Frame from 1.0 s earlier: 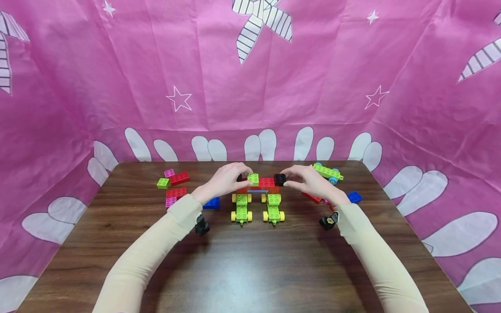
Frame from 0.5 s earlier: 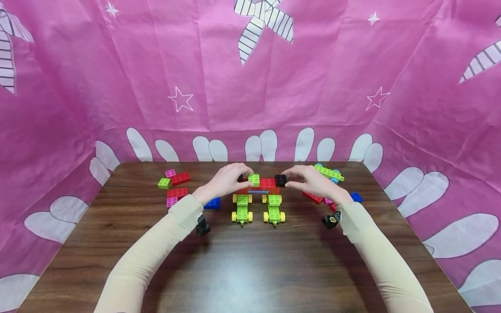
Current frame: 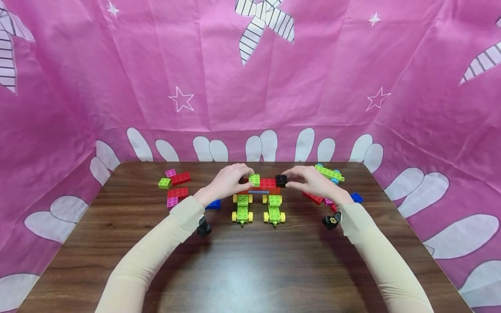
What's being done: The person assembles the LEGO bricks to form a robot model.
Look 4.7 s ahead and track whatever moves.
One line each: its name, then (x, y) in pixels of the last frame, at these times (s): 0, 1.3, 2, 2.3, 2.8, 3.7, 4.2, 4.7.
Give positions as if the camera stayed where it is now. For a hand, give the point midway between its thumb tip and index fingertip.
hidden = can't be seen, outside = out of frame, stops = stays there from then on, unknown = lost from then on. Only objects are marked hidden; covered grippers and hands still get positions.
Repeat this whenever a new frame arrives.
left hand: (259, 182) (256, 181) (229, 169) (217, 179) (216, 190) stops

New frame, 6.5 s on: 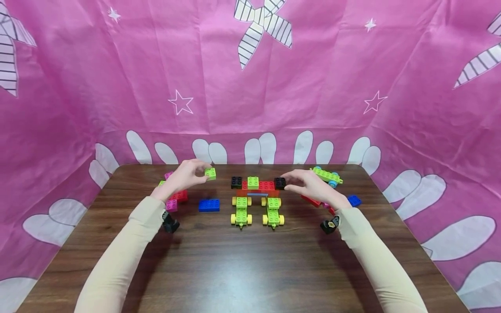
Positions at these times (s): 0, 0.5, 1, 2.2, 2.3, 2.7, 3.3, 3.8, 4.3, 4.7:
lime green square brick: (211, 174) (220, 169) (236, 169) (264, 176) (265, 177) (265, 180) stops
left hand: (214, 174) (224, 169) (241, 169) (269, 177) (270, 178) (270, 180) stops

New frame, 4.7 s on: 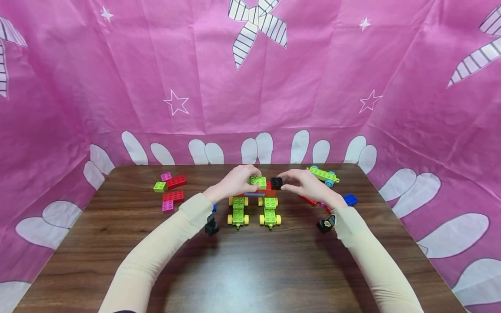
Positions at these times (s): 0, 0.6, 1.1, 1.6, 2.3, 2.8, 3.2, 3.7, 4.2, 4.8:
left hand: (266, 183) (260, 182) (252, 184) stops
right hand: (285, 184) (284, 184) (272, 183) (267, 184) stops

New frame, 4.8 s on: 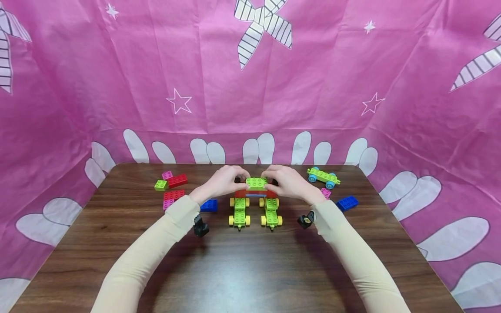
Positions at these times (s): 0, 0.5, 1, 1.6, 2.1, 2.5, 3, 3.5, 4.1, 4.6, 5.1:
left hand: (255, 185) (255, 185) (255, 185) (255, 185) (255, 185) (255, 185) (255, 185) (247, 181) (218, 195) (206, 205) (205, 208)

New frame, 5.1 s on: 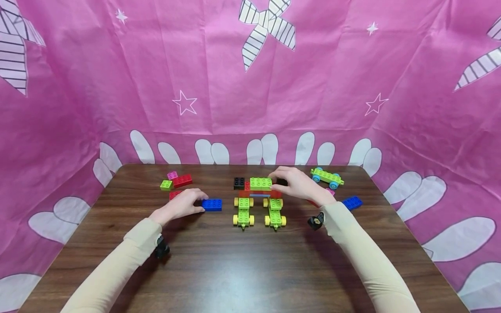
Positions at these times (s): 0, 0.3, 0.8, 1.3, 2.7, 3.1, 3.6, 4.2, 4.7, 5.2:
blue rectangular brick: (212, 204) (212, 204) (211, 203) (205, 190) (229, 169) (240, 170) (251, 172) (259, 175) (262, 178) (263, 178)
left hand: (209, 207) (209, 207) (207, 205) (202, 193) (225, 171) (237, 172) (247, 174) (256, 176) (259, 179) (260, 180)

